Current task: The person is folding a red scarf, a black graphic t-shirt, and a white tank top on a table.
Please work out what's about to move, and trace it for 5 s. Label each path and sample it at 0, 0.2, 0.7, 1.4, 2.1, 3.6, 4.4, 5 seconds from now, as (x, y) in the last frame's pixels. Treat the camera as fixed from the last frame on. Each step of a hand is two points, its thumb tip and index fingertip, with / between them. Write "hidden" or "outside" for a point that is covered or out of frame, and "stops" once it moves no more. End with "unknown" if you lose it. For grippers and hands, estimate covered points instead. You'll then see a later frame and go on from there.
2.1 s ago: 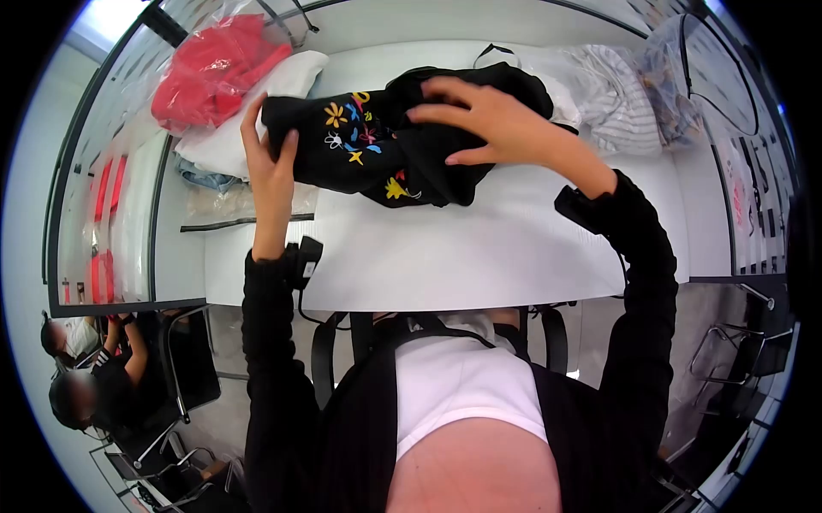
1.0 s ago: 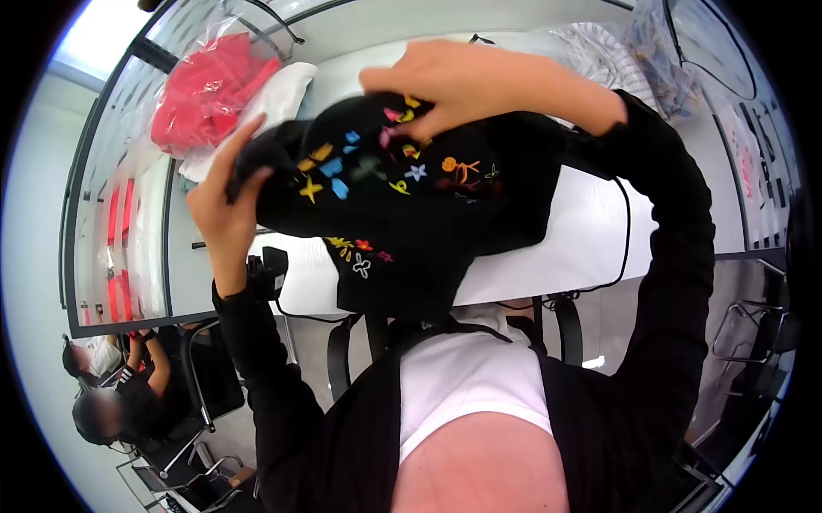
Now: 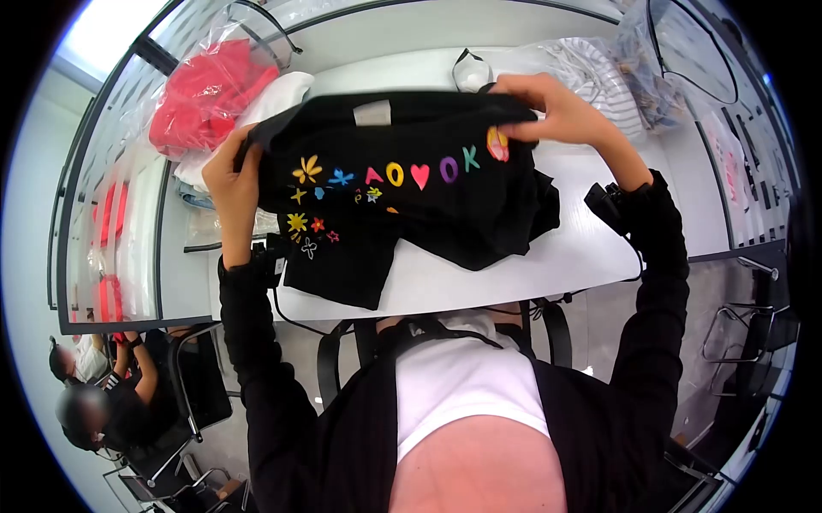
black graphic t-shirt: (405, 186) (417, 186) (429, 257) (438, 159) (457, 177) (464, 175) (472, 175) (472, 175)
left hand: (255, 145)/(255, 129) (276, 130)/(272, 131) (298, 283)/(285, 265) outside (346, 143)/(347, 117) unknown
right hand: (507, 135)/(499, 114) (513, 90)/(522, 87) (573, 224)/(566, 196) outside (535, 116)/(531, 102) (622, 109)/(606, 83) (635, 96)/(652, 118) (596, 96)/(618, 101)

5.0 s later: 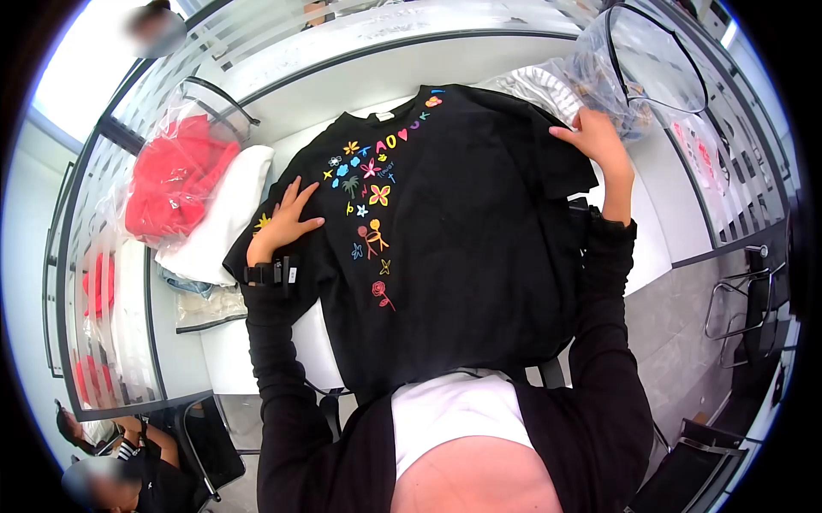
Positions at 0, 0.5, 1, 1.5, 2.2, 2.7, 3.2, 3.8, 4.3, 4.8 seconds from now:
black graphic t-shirt: (439, 233) (439, 234) (440, 233) (441, 231) (429, 237) (423, 245) (420, 245) (413, 243) (414, 246) (431, 240)
right hand: (556, 129)/(579, 129) (601, 95)/(597, 86) (595, 106)/(590, 67) (594, 98)/(601, 68) (562, 61)/(530, 18) (509, 112)/(505, 97) (469, 154)/(467, 136) (487, 145)/(469, 109) (486, 157)/(474, 123) (484, 139)/(480, 108)

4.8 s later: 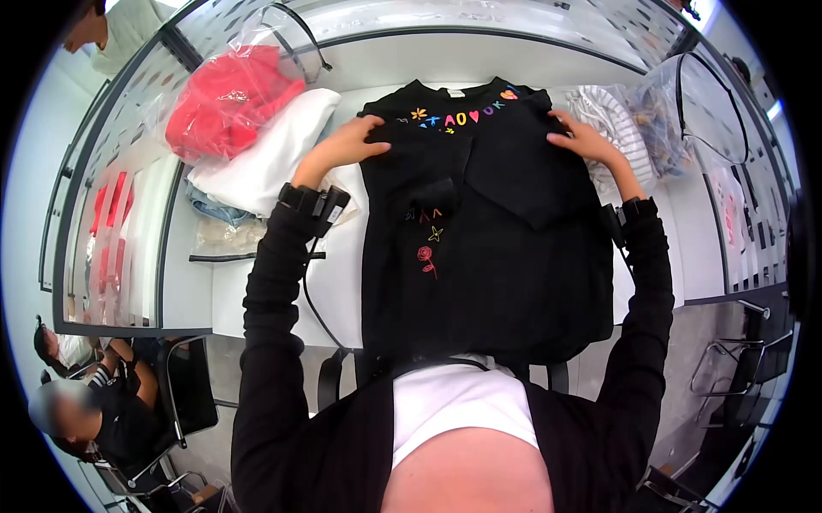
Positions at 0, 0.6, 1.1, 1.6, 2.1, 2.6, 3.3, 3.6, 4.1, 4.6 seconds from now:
black graphic t-shirt: (478, 221) (473, 213) (477, 196) (481, 255) (492, 272) (490, 250) (479, 217) stops
left hand: (388, 146)/(380, 119) (371, 101)/(371, 90) (327, 31)/(313, 13) (370, 261)/(376, 242) (361, 316)/(365, 298) (362, 184)/(381, 164) (289, 103)/(303, 94) (282, 99)/(305, 90) (342, 133)/(347, 124) (349, 147)/(353, 139)
right hand: (549, 138)/(549, 110) (542, 94)/(538, 79) (618, 62)/(624, 40) (586, 243)/(585, 224) (625, 259)/(622, 238) (602, 176)/(589, 140) (623, 129)/(613, 116) (627, 122)/(616, 110) (584, 157)/(584, 143) (588, 161)/(585, 140)

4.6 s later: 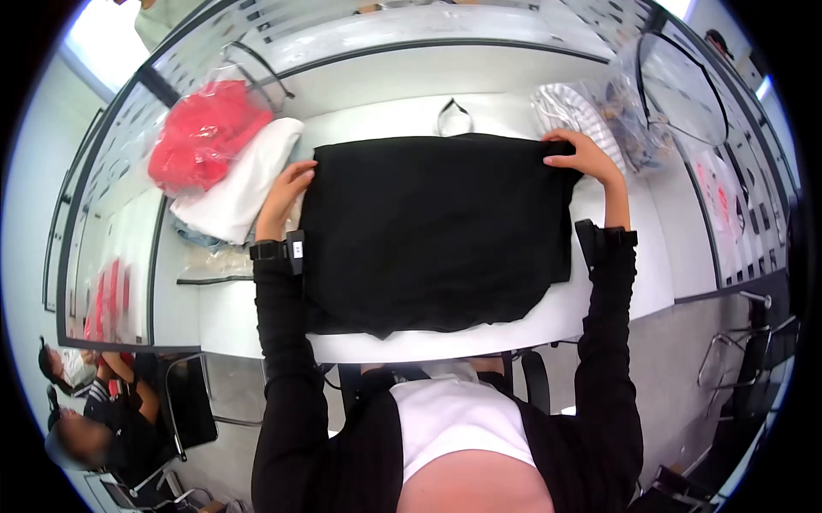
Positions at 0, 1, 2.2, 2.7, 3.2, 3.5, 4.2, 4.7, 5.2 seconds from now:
right hand: (549, 163)/(546, 142) (572, 148)/(572, 143) (578, 221)/(578, 228) (523, 164)/(528, 176) stops

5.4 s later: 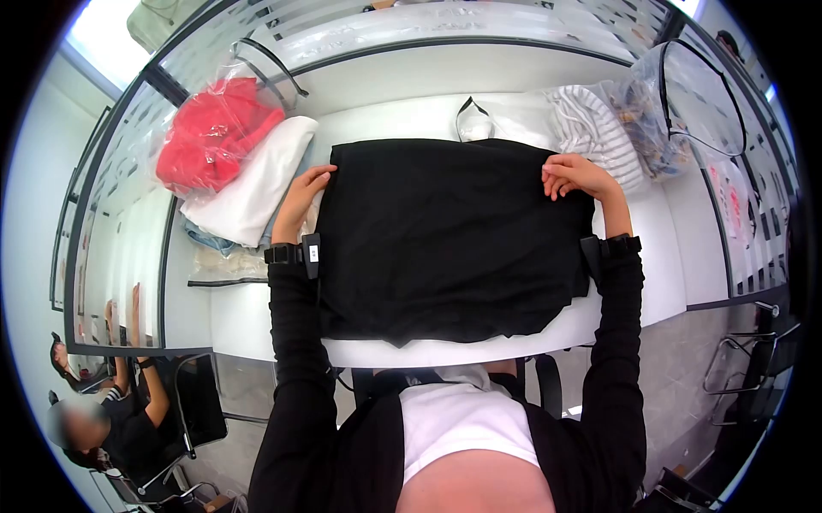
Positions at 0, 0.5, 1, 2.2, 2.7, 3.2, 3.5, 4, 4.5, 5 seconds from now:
left hand: (328, 176)/(335, 169) (328, 176)/(336, 169) (328, 175)/(336, 170) (328, 175)/(336, 169) (328, 176)/(337, 169) (326, 176)/(333, 168) (317, 172)/(325, 166) (325, 177)/(328, 167) (379, 155)/(378, 154) (404, 146)/(401, 150)

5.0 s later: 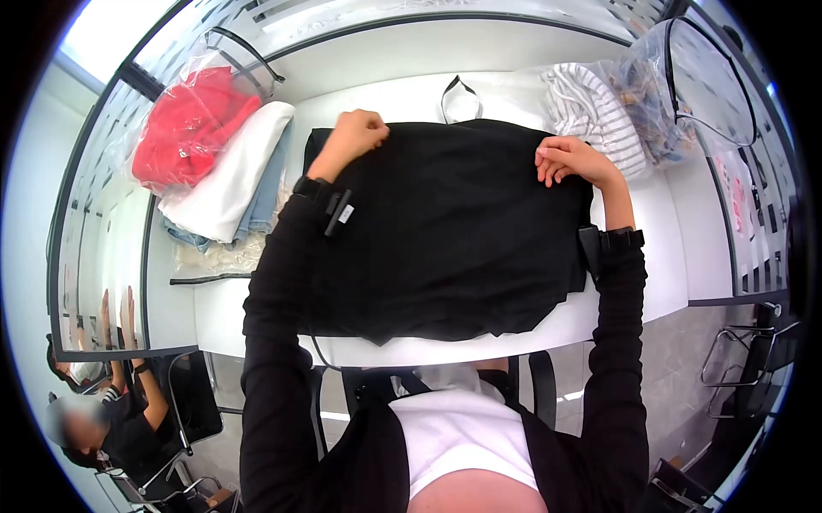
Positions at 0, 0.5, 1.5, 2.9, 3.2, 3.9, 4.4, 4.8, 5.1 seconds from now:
black graphic t-shirt: (443, 228) (441, 229) (437, 229) (419, 227) (421, 226) (419, 226) (419, 228) (420, 227) (443, 229)
left hand: (385, 130)/(382, 134) (392, 134)/(393, 119) (328, 134)/(317, 132) (306, 207)/(298, 203) (306, 209)/(301, 201) (308, 207)/(293, 206) (309, 206)/(288, 211) (309, 207)/(288, 215) (333, 194)/(329, 194)

